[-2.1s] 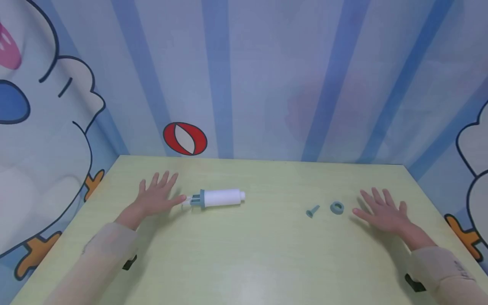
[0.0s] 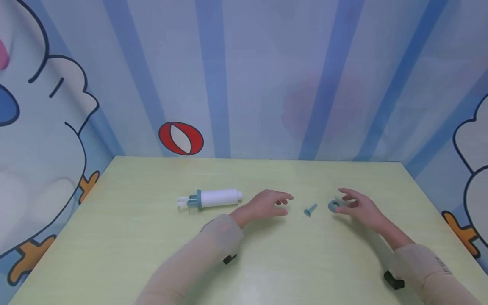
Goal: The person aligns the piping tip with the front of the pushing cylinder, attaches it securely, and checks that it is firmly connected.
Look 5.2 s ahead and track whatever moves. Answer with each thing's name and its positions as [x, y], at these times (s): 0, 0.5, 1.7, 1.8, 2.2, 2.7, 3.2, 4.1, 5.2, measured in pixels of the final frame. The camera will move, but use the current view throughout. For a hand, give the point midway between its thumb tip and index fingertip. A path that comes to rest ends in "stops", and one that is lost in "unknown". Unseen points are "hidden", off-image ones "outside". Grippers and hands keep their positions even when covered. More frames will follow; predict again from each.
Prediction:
blue-gray coupler ring: [335, 206] [335, 206] [335, 205] [335, 205] [335, 205] [336, 201] [334, 202] [317, 202] [303, 209]
left hand: [286, 201] [296, 204] [302, 207] [302, 207] [301, 206] [299, 204] [297, 201] [294, 202] [293, 204]
right hand: [330, 194] [329, 196] [325, 199] [325, 200] [326, 199] [328, 195] [327, 195] [310, 195] [298, 204]

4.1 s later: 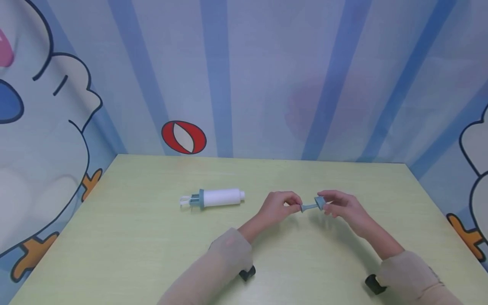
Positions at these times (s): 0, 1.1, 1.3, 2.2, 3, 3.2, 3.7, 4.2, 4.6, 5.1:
blue-gray coupler ring: [320, 202] [306, 209] [305, 210] [300, 213] stops
left hand: [297, 202] [296, 205] [296, 205] [292, 207] [286, 207] [286, 208] [281, 207] [257, 195] [239, 190] [232, 193]
right hand: [313, 196] [300, 204] [299, 206] [296, 209] stops

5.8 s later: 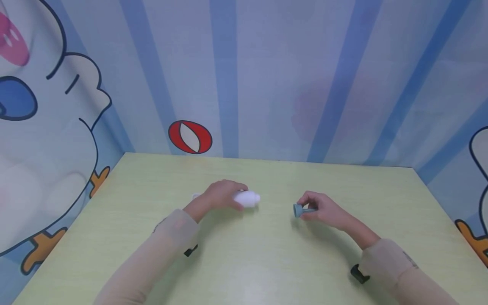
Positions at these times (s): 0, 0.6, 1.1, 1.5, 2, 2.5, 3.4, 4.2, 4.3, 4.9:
white piping cylinder with plunger: [227, 199] [241, 205] [246, 208] stops
blue-gray piping tip: [306, 210] [297, 209] [291, 210] stops
blue-gray coupler ring: [298, 210] [289, 209] [283, 210] stops
left hand: [245, 197] [258, 204] [262, 207] stops
right hand: [293, 206] [285, 206] [279, 207] [278, 207] [278, 207] [277, 206] [277, 207] [277, 202] stops

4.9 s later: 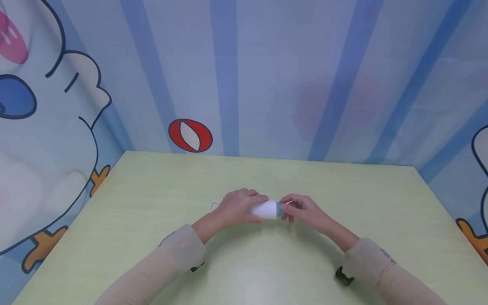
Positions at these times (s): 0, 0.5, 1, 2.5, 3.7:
blue-gray piping tip: [289, 209] [289, 209] hidden [290, 210] [281, 203]

